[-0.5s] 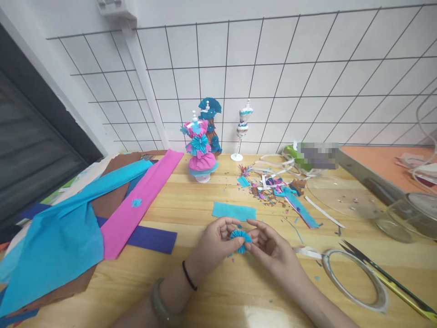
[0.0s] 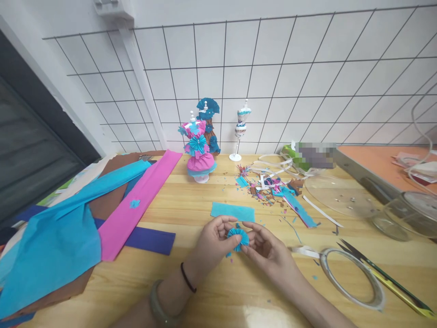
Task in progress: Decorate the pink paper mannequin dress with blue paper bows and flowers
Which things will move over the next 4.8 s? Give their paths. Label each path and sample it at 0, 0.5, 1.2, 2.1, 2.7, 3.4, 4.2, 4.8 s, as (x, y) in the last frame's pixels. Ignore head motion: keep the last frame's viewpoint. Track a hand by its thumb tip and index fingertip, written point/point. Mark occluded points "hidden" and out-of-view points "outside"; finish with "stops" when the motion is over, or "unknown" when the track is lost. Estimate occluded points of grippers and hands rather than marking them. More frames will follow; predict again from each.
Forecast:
blue pleated paper flower: (238, 239) (238, 239) (240, 239) (244, 236) (253, 228) (251, 232) (248, 235) (248, 235)
mannequin in pink paper dress: (199, 151) (199, 151) (199, 151) (199, 151) (199, 151) (198, 152) (182, 156) (178, 160)
left hand: (244, 237)/(237, 222) (244, 237)/(237, 223) (246, 240)/(239, 224) (246, 244)/(239, 220) (227, 214)/(222, 207) (208, 183)/(208, 180) (196, 181)/(195, 186) (188, 184)/(186, 179)
right hand: (243, 245)/(242, 225) (246, 242)/(242, 225) (249, 241)/(246, 222) (247, 240)/(247, 222) (257, 230)/(256, 214) (257, 231)/(254, 215) (254, 234)/(251, 217) (254, 234)/(252, 218)

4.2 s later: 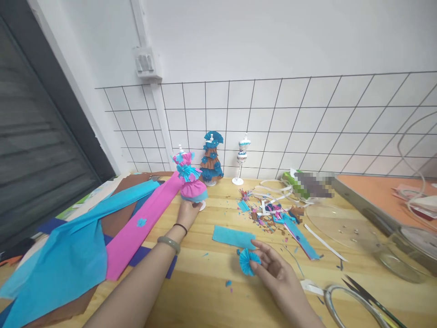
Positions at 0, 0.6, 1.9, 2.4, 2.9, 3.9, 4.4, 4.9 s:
blue pleated paper flower: (249, 261) (249, 261) (262, 200) (245, 192) (263, 186) (256, 192) stops
mannequin in pink paper dress: (190, 179) (186, 182) (236, 204) (236, 203) (240, 202) (243, 204) stops
left hand: (200, 203)/(199, 208) (193, 205)/(191, 201) (233, 234)/(235, 218) (236, 236)/(239, 230) (238, 238)/(239, 234) (239, 240)/(240, 240) stops
right hand: (254, 260)/(251, 243) (253, 260)/(252, 244) (266, 204)/(278, 181) (253, 196)/(266, 174) (267, 189)/(280, 173) (262, 191)/(280, 172) stops

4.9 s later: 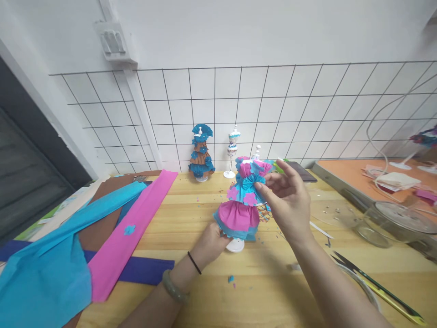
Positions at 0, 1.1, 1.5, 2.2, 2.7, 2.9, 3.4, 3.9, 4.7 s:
right hand: (260, 185)/(278, 162) (256, 188)/(272, 164) (256, 189)/(271, 166) (261, 190)/(259, 180) (266, 188)/(259, 175) (263, 190)/(258, 175) (275, 191)/(267, 176) (269, 192)/(254, 186) (270, 192)/(257, 186)

